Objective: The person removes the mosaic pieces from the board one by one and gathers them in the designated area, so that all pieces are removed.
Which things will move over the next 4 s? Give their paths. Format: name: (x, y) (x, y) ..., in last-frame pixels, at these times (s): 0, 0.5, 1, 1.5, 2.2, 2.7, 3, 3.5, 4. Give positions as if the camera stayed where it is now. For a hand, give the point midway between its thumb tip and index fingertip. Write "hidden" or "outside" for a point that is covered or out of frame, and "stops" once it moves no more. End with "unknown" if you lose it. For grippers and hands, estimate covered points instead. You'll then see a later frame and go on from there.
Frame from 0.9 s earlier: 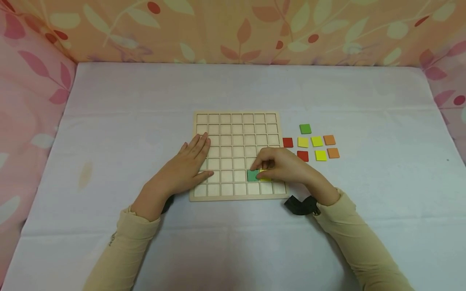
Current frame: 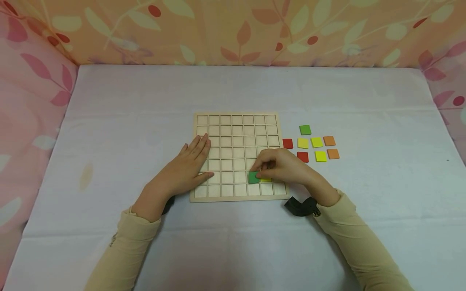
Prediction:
green square mosaic tile: (254, 177) (254, 177) (256, 176) (259, 175) (270, 173) (275, 173) (277, 172) (285, 172) (291, 173)
right hand: (254, 176) (255, 177) (256, 175) (260, 174) (273, 172) (277, 171) (280, 170) (287, 170) (293, 170)

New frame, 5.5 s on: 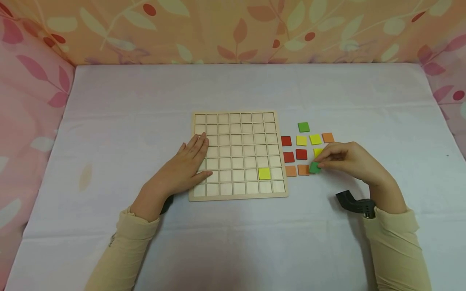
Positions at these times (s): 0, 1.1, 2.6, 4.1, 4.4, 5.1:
right hand: (317, 166) (322, 166) (305, 168) (270, 171) (268, 172) (266, 173)

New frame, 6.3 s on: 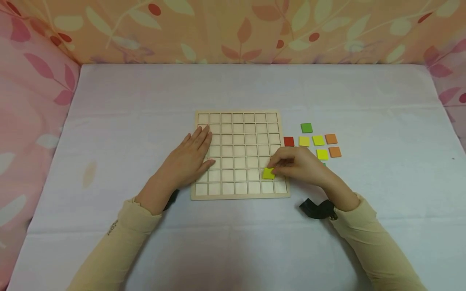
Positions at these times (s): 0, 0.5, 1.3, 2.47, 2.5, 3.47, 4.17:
yellow square mosaic tile: (269, 174) (274, 174) (287, 172) (309, 167) (310, 167) (332, 166) (337, 168)
right hand: (271, 173) (276, 173) (290, 170) (312, 165) (312, 165) (335, 163) (340, 164)

